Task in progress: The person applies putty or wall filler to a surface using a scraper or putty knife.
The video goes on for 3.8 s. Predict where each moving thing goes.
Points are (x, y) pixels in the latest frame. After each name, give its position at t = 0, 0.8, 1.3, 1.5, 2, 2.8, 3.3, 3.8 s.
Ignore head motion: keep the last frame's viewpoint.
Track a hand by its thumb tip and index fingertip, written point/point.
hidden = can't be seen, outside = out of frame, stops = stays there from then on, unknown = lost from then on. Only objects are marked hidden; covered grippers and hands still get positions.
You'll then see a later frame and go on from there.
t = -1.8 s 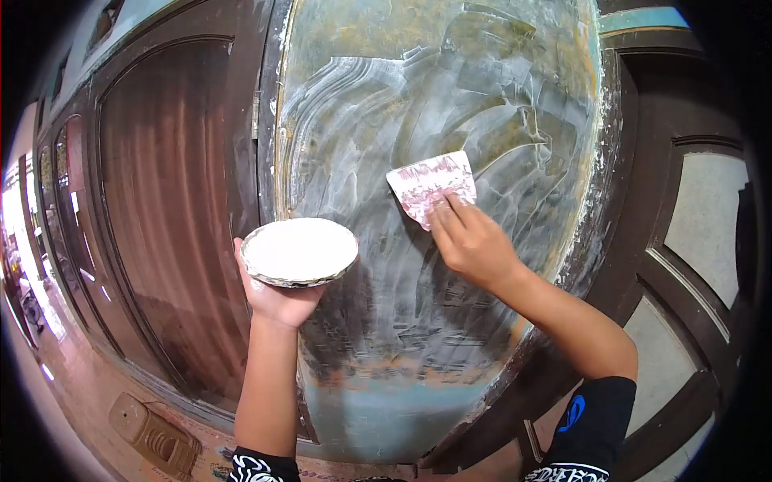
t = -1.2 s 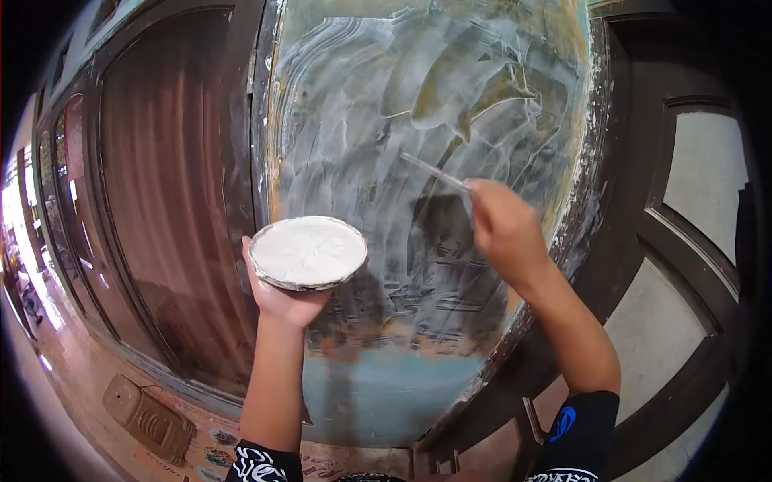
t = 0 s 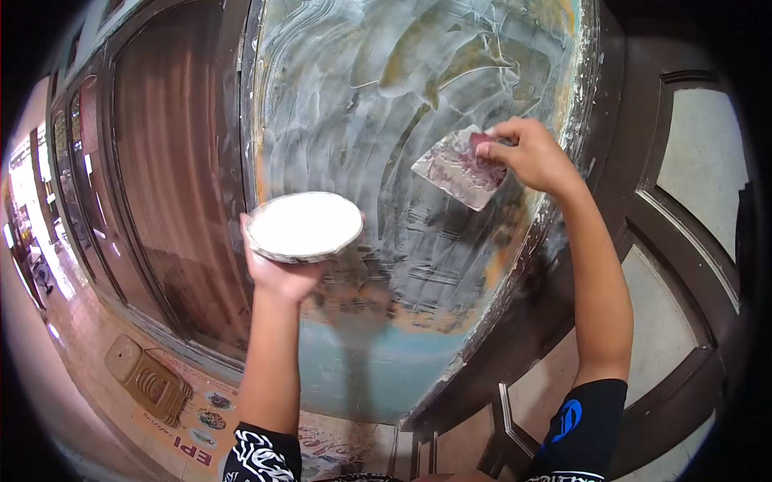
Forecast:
round tub of white putty: (304, 227) (239, 265) (242, 262) (235, 259) (242, 260) (247, 267) (240, 257) (264, 264)
putty-stained reddish scraper: (462, 167) (407, 172) (403, 178) (471, 82) (462, 100) (375, 245) (402, 195) (486, 126)
left hand: (241, 215)/(299, 191) (186, 259)/(234, 232) (193, 252)/(240, 229) (188, 250)/(235, 226) (196, 249)/(245, 229) (202, 258)/(248, 237) (195, 244)/(241, 226) (217, 251)/(267, 233)
right hand: (481, 154)/(484, 145) (419, 155)/(428, 149) (415, 159)/(423, 150) (489, 72)/(498, 68) (480, 86)/(490, 83) (388, 239)/(399, 229) (423, 185)/(432, 176) (505, 120)/(515, 115)

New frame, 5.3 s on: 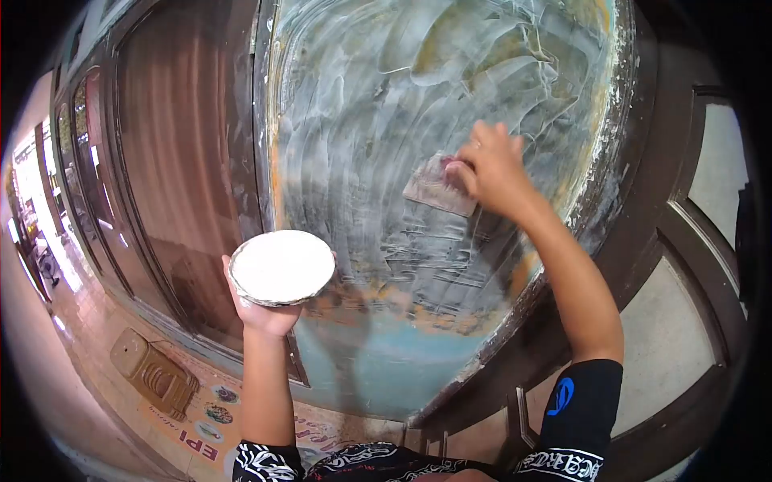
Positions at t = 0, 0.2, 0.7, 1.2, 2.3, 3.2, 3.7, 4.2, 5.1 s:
round tub of white putty: (282, 269) (279, 266) (279, 266) (279, 265) (274, 268) (283, 266) (268, 271) (260, 271) (268, 271)
putty-stained reddish scraper: (440, 184) (537, 72) (484, 122) (457, 157) (478, 160) (426, 265) (410, 296) (420, 154) (443, 303)
right hand: (459, 167)/(469, 159) (558, 59)/(567, 64) (501, 103)/(513, 98) (477, 142)/(485, 136) (507, 148)/(513, 144) (436, 259)/(447, 251) (422, 288)/(428, 283) (444, 140)/(454, 135) (453, 293)/(459, 289)

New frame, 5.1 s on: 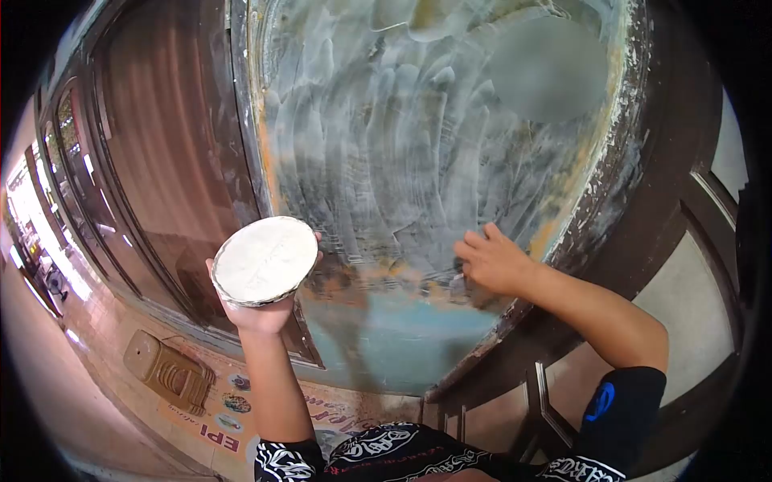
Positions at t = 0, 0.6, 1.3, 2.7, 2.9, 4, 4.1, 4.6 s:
round tub of white putty: (265, 261) (284, 260) (274, 259) (227, 272) (224, 273) (199, 279) (198, 279) (248, 306)
putty-stained reddish scraper: (460, 280) (469, 265) (444, 282) (393, 266) (390, 240) outside (320, 45) (313, 263)
left hand: (205, 258)/(267, 220) (226, 256)/(282, 224) (216, 253)/(279, 220) (177, 274)/(216, 240) unknown
right hand: (470, 269)/(475, 263) (477, 257)/(483, 251) (457, 277)/(461, 270) (404, 261)/(415, 256) (396, 263)/(402, 253) outside (339, 19)/(360, 18) (326, 231)/(319, 241)

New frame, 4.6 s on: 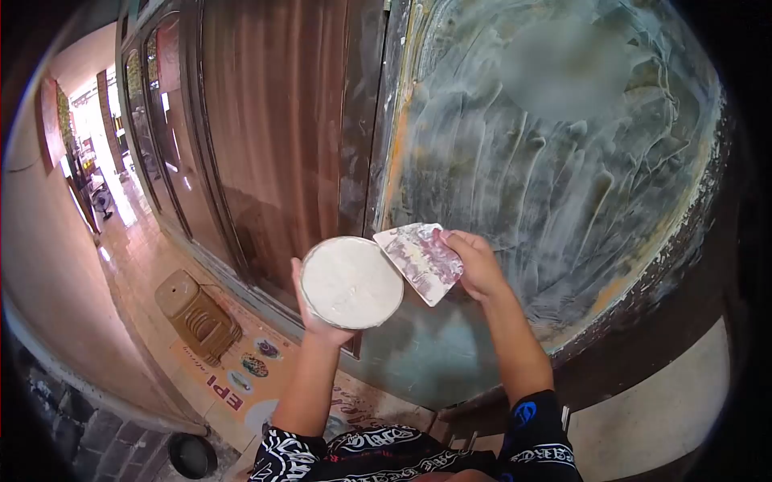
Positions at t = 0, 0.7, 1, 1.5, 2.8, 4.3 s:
round tub of white putty: (351, 283) (419, 354) (425, 379) (399, 353) (386, 299) (385, 233)
putty-stained reddish scraper: (421, 259) (414, 284) (425, 291) (426, 333) (411, 286) (425, 146)
left hand: (293, 261)/(346, 244) (372, 322)/(426, 313) (374, 349)/(434, 334) (347, 334)/(402, 315) (342, 271)/(397, 261) (330, 210)/(386, 196)
right hand: (443, 233)/(432, 240) (432, 271)/(424, 279) (444, 279)/(434, 284) (451, 308)/(441, 320) (432, 260)/(429, 276) (450, 120)/(462, 126)

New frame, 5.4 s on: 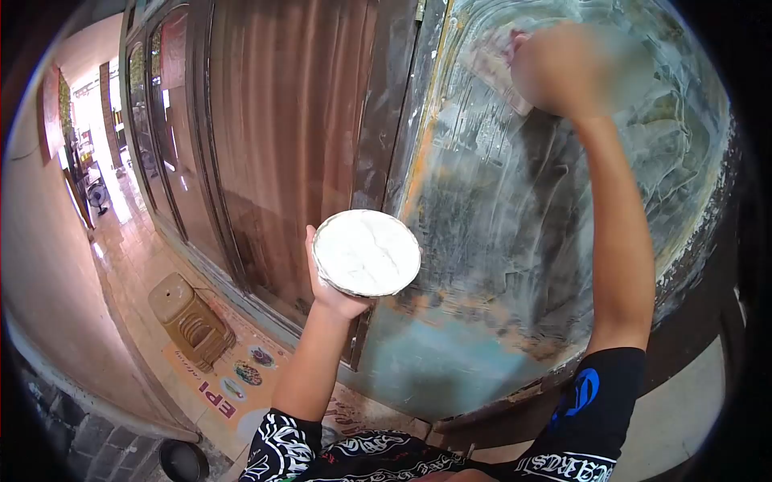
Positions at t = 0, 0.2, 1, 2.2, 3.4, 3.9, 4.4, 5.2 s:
round tub of white putty: (367, 253) (356, 259) (338, 269) (347, 283) (331, 287) (311, 281) stops
putty-stained reddish scraper: (502, 69) (454, 141) (459, 137) (497, 160) (440, 206) (432, 253) (434, 277) (497, 139)
left hand: (308, 228)/(368, 212) (297, 237)/(354, 218) (278, 253)/(331, 230) (282, 267)/(337, 245) (269, 272)/(322, 249) (247, 267)/(300, 243) (253, 263)/(307, 241) (255, 259)/(308, 239)
right hand: (524, 45)/(532, 44) (468, 120)/(483, 116) (478, 112)/(491, 110) (515, 136)/(529, 134) (451, 194)/(464, 188) (440, 248)/(452, 237) (441, 278)/(450, 271) (524, 124)/(537, 126)

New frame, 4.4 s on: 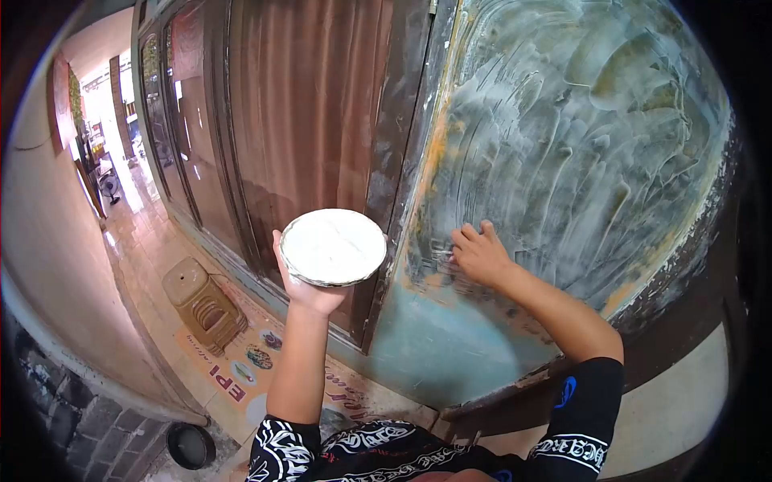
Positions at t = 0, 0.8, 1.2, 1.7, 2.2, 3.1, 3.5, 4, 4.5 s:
round tub of white putty: (333, 247) (334, 247) (333, 247) (344, 248) (350, 250) (361, 249) (352, 251) stops
putty-stained reddish scraper: (446, 254) (505, 121) (460, 240) (467, 262) (495, 209) (519, 185) (466, 268) (478, 237) (522, 178)
left hand: (276, 233)/(328, 213) (278, 230)/(329, 212) (276, 230)/(329, 212) (287, 233)/(339, 213) (292, 234)/(344, 213) (302, 233)/(355, 213) (294, 237)/(344, 216) stops
right hand: (453, 255)/(462, 248) (530, 108)/(541, 110) (470, 236)/(480, 229) (478, 257)/(490, 252) (514, 196)/(520, 190) (536, 175)/(549, 174) (471, 271)/(480, 262) (495, 228)/(507, 224) (540, 172)/(550, 172)

